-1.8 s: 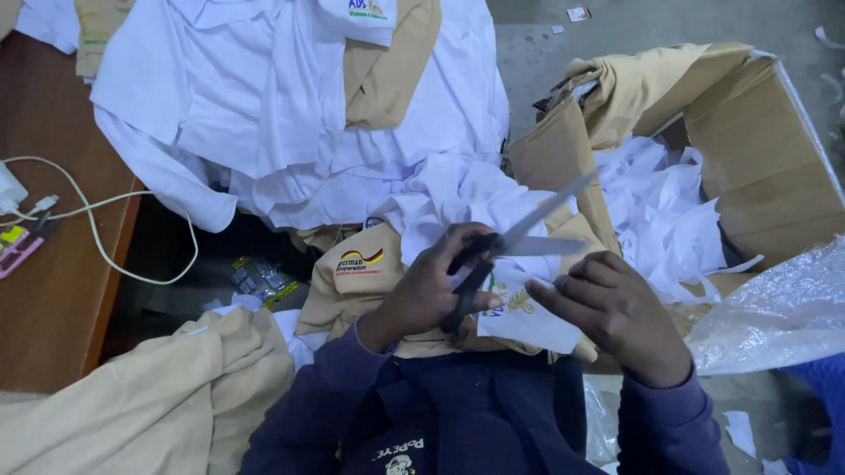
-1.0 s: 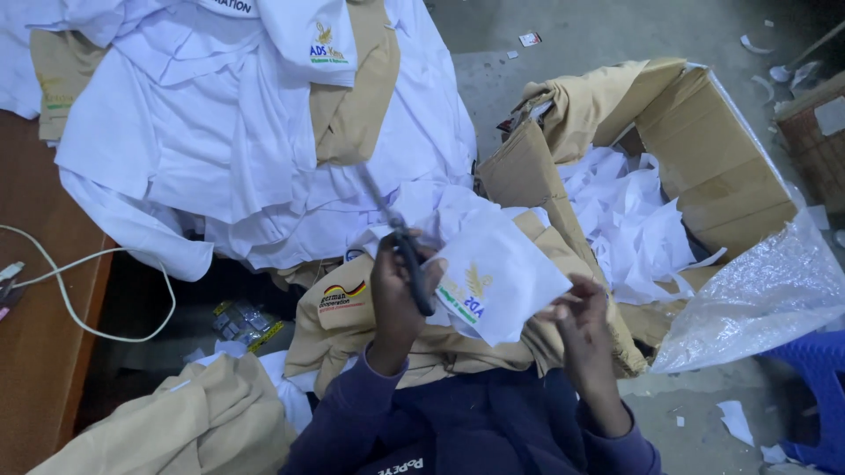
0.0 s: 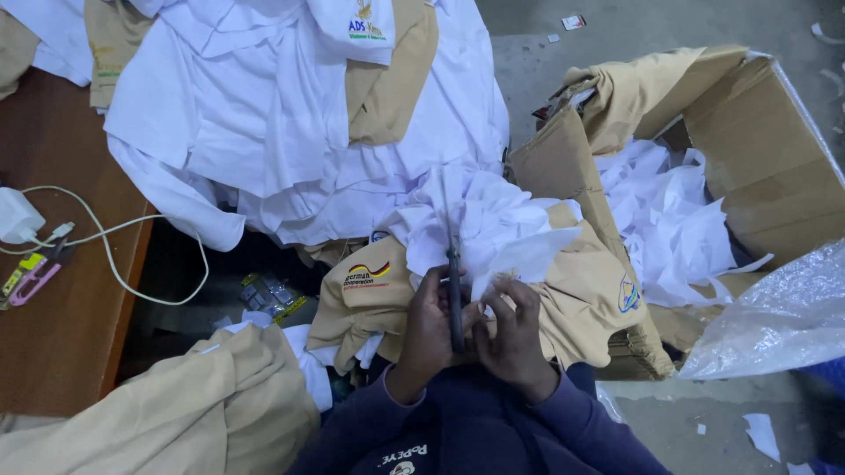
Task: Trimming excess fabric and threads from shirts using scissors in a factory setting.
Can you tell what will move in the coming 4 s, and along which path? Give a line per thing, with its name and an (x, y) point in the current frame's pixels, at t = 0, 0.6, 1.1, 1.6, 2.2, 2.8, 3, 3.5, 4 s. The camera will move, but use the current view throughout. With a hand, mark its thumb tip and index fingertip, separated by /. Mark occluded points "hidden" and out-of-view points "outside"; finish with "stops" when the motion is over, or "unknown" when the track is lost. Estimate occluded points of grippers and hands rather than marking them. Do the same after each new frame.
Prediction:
black-handled scissors: (453, 260) (483, 337) (466, 347) (474, 343) (480, 335) (460, 352) (468, 354) (480, 349) (487, 318)
white shirt with embroidered logos: (475, 231) (483, 238) (479, 238) (481, 245) (477, 241) (482, 247) (505, 243) (483, 242) (489, 243)
left hand: (485, 304)/(463, 271) (471, 383)/(477, 359) (448, 399)/(460, 350) (461, 395)/(475, 341) (465, 380)/(468, 342) (418, 382)/(439, 332) (443, 388)/(451, 343) (456, 379)/(473, 340) (452, 356)/(456, 302)
right hand: (476, 314)/(486, 298) (555, 287)/(559, 305) (523, 299)/(523, 310) (504, 334)/(500, 335) (525, 318)/(525, 296) (575, 317)/(583, 339) (613, 330)/(616, 298) (612, 331)/(603, 285) (621, 292)/(594, 267)

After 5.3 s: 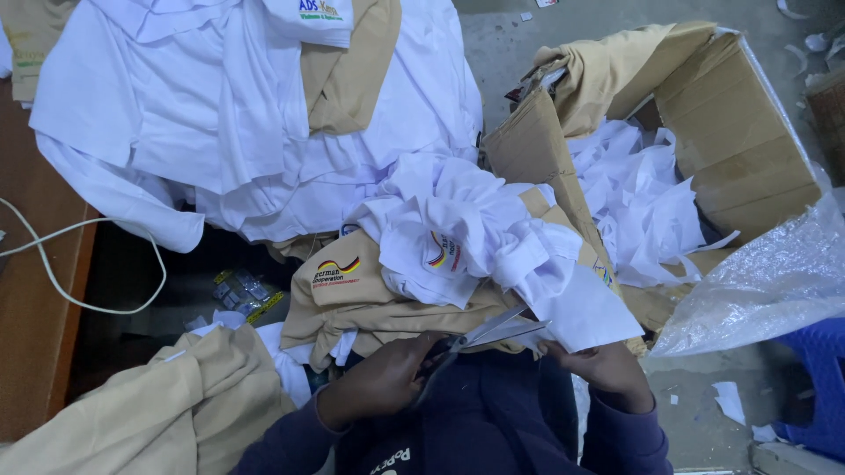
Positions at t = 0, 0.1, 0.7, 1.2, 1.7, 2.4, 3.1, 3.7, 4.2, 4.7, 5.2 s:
black-handled scissors: (461, 342) (459, 346) (472, 334) (472, 336) (462, 330) (452, 357) (473, 354) (480, 341) (495, 319) (434, 264) (363, 310)
white shirt with embroidered logos: (462, 235) (463, 235) (462, 236) (463, 236) (463, 237) (474, 236) (460, 243) (460, 239) (454, 224) (454, 224) (421, 240)
white backing fabric scrap: hidden hidden hidden hidden hidden (574, 352) (533, 380) (539, 359) (532, 373) hidden hidden
left hand: (437, 377)/(452, 338) (434, 378)/(449, 340) (448, 372)/(461, 335) (448, 374)/(460, 335) (434, 364)/(450, 320) (421, 390)/(440, 355) (450, 391)/(472, 344) (445, 371)/(466, 336) (471, 363)/(486, 311) (423, 311)/(416, 266) (386, 321)/(367, 280)
right hand: (544, 347)/(546, 310) (541, 352)/(538, 322) (541, 345)/(541, 317) (548, 340)/(537, 315) (574, 329)/(535, 310) (589, 343)/(580, 337) (547, 359)/(544, 363) (545, 335)/(534, 332) (534, 360)/(521, 361) (584, 241)/(635, 205) (437, 290)/(435, 221)

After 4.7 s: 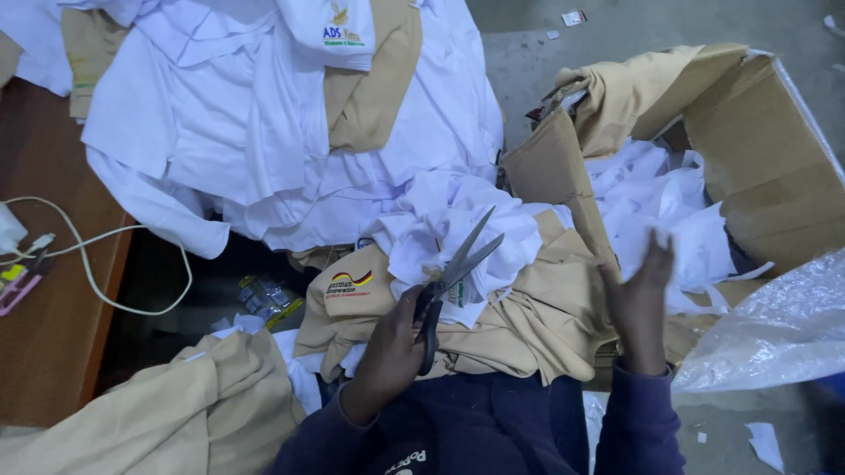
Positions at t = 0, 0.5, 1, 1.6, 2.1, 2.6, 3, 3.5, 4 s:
black-handled scissors: (445, 281) (373, 322) (148, 348) outside outside (426, 275) (409, 270) (391, 275) (434, 295)
white shirt with embroidered logos: (456, 240) (429, 258) (271, 334) outside outside (41, 474) stops
beige shirt with embroidered logos: (488, 330) (488, 330) (488, 330) (396, 330) (451, 319) (486, 319) (469, 317) (468, 309) (457, 299)
left hand: (432, 327)/(427, 282) (394, 335)/(378, 293) (228, 375)/(197, 329) outside outside (447, 331)/(436, 297) (450, 326)/(433, 274) (436, 321)/(412, 285) (458, 338)/(449, 312)
right hand: (601, 264)/(655, 230) (446, 307)/(446, 239) (364, 361)/(356, 314) (456, 278)/(445, 281) (541, 284)/(543, 275) (572, 340)/(576, 334) (505, 335)/(499, 311) (459, 396)/(454, 370) (486, 350)/(503, 309)

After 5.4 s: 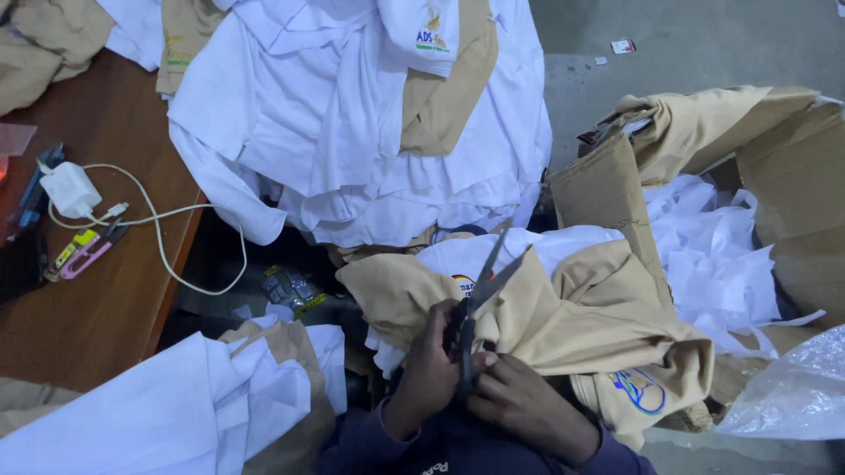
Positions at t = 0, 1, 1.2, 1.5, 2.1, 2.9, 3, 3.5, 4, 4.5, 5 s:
black-handled scissors: (470, 306) (533, 328) (524, 326) (504, 320) (368, 267) (454, 269) (442, 259) (481, 234) (460, 249) (507, 286) (493, 282)
beige shirt with embroidered logos: (541, 317) (544, 331) (542, 321) (535, 314) (540, 331) (553, 323) (551, 335) (595, 343) (594, 336) (593, 330) (584, 319)
left hand: (490, 354)/(463, 311) (522, 417)/(536, 382) (529, 400)/(541, 372) (509, 388)/(526, 327) (400, 288)/(384, 267) (459, 286)/(466, 284) (486, 303)/(465, 267) (520, 285)/(498, 239) (493, 288)/(464, 258) (487, 319)/(486, 283) (516, 335)/(513, 297)
right hand: (475, 399)/(462, 389) (490, 390)/(491, 394) (487, 373)/(492, 377) (473, 342)/(483, 348) (539, 415)/(521, 408) (661, 260)/(654, 245) (614, 248)/(609, 241) (573, 303)/(599, 290) (563, 260)/(569, 285) (492, 341)/(502, 300) (526, 317)/(522, 321)

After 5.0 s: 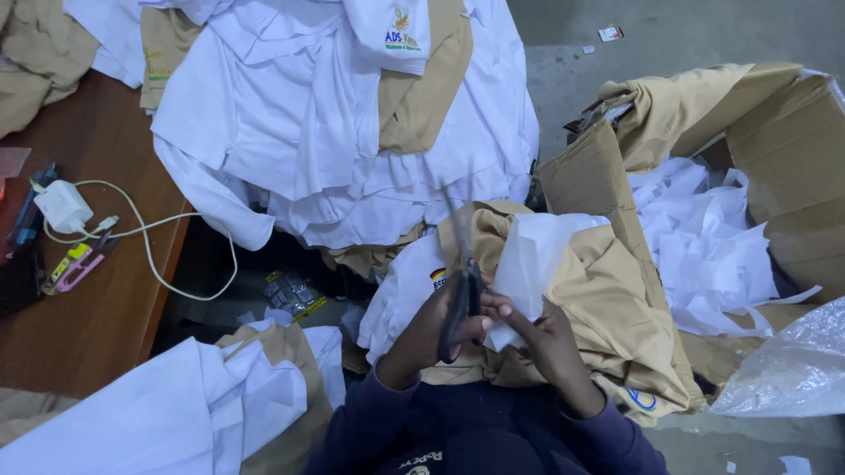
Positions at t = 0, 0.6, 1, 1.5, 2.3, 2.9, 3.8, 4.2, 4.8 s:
black-handled scissors: (469, 270) (451, 368) (487, 344) (499, 328) (510, 319) (477, 271) (427, 166) (417, 244) (426, 263)
beige shirt with embroidered logos: (561, 303) (537, 283) (542, 286) (540, 277) (535, 275) (566, 283) (576, 289) (568, 297) (556, 289)
left hand: (491, 322)/(489, 285) (435, 415)/(446, 381) (469, 391)/(486, 345) (489, 360)/(488, 340) (506, 366)/(504, 321) (497, 306)/(492, 287) (488, 206)/(465, 185) (488, 279)/(472, 245) (466, 291)/(439, 265)
right hand: (506, 305)/(503, 310) (568, 276)/(553, 282) (573, 293)/(562, 277) (564, 305)/(555, 277) (538, 324)/(539, 297) (540, 326)/(527, 315) (671, 303)/(643, 303) (576, 274)/(560, 269) (509, 277)/(526, 257)

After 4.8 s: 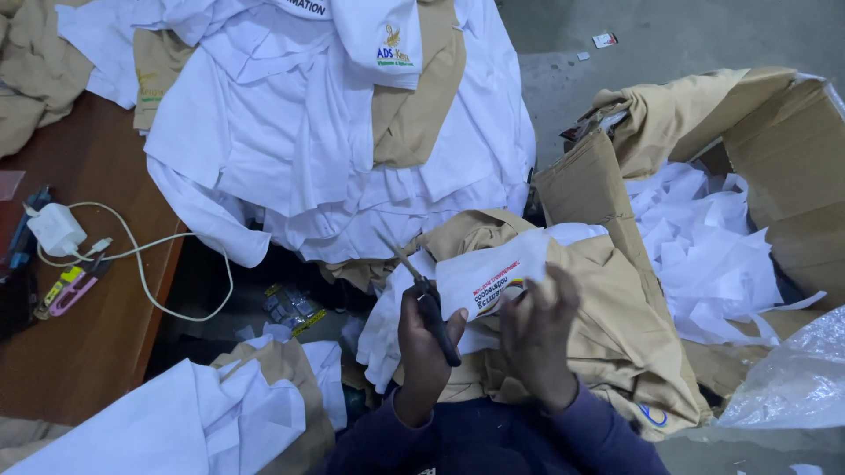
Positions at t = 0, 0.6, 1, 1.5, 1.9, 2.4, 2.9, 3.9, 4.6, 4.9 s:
black-handled scissors: (422, 285) (494, 349) (483, 371) (495, 342) (499, 343) (472, 365) (464, 374) stops
beige shirt with embroidered logos: (554, 310) (547, 299) (544, 297) (543, 299) (539, 295) (550, 300) (554, 293) (552, 299) stops
left hand: (464, 312)/(436, 286) (479, 382)/(485, 350) (473, 404)/(473, 383) (483, 391)/(481, 347) (494, 378)/(490, 351) (437, 385)/(444, 355) (440, 416)/(453, 377) (437, 419)/(445, 379) (461, 409)/(449, 373) (457, 416)/(450, 389)
right hand: (507, 298)/(523, 278) (565, 284)/(565, 306) (586, 281)/(575, 324) (542, 317)/(532, 325) (532, 336)/(527, 341) (582, 298)/(529, 301) (556, 335)/(546, 335) (536, 355)/(527, 351) (519, 354)/(521, 361) (513, 356)/(507, 353)

